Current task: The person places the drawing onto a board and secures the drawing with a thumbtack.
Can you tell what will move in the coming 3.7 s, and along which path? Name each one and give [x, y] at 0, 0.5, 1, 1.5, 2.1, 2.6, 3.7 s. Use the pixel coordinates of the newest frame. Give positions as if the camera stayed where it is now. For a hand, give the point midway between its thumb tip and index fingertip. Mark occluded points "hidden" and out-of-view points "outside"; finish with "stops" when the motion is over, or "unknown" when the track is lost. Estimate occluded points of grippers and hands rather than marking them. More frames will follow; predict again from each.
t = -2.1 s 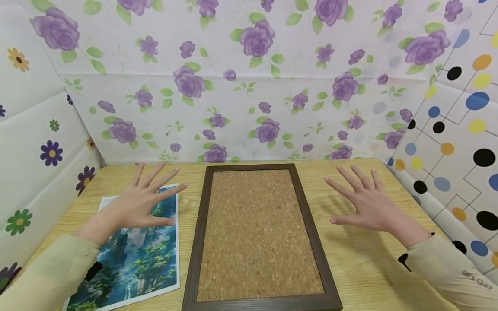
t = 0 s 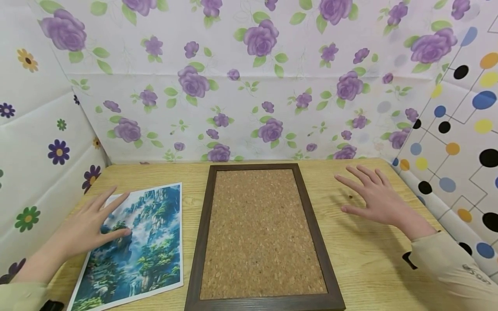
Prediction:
left hand: [131, 210] [124, 213] [118, 218] [112, 226] [109, 227] [108, 228] [104, 231]

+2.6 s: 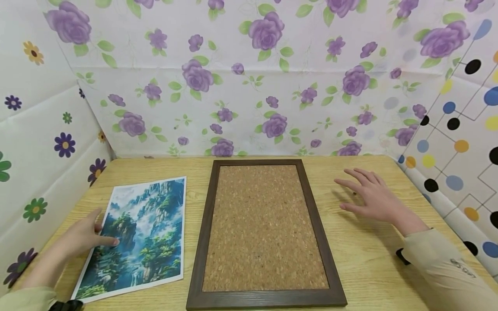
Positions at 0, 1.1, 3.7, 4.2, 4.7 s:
landscape drawing print: [142, 234] [143, 235] hidden hidden [145, 178]
right hand: [333, 192] [334, 191] [346, 195] stops

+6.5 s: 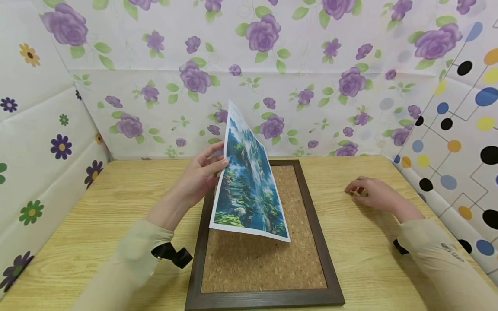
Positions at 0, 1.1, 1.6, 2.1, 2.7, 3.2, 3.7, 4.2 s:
landscape drawing print: [248, 181] [262, 203] [264, 211] [262, 216] [261, 217] stops
left hand: [225, 151] [233, 177] [229, 189] [223, 197] [222, 202] [222, 205] stops

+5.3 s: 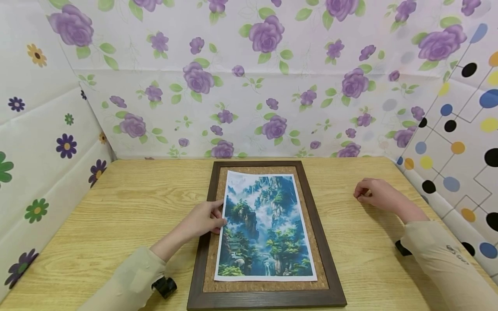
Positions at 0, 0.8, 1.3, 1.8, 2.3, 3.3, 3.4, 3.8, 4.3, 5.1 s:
small brass thumbtack: [356, 197] [356, 197] [351, 191] [326, 176] [292, 168] [267, 167] [265, 168] [262, 172] [260, 174] [259, 176]
right hand: [351, 198] [351, 198] [346, 192] [320, 176] [288, 167] [264, 166] [262, 168] [259, 171] [257, 174] [256, 175]

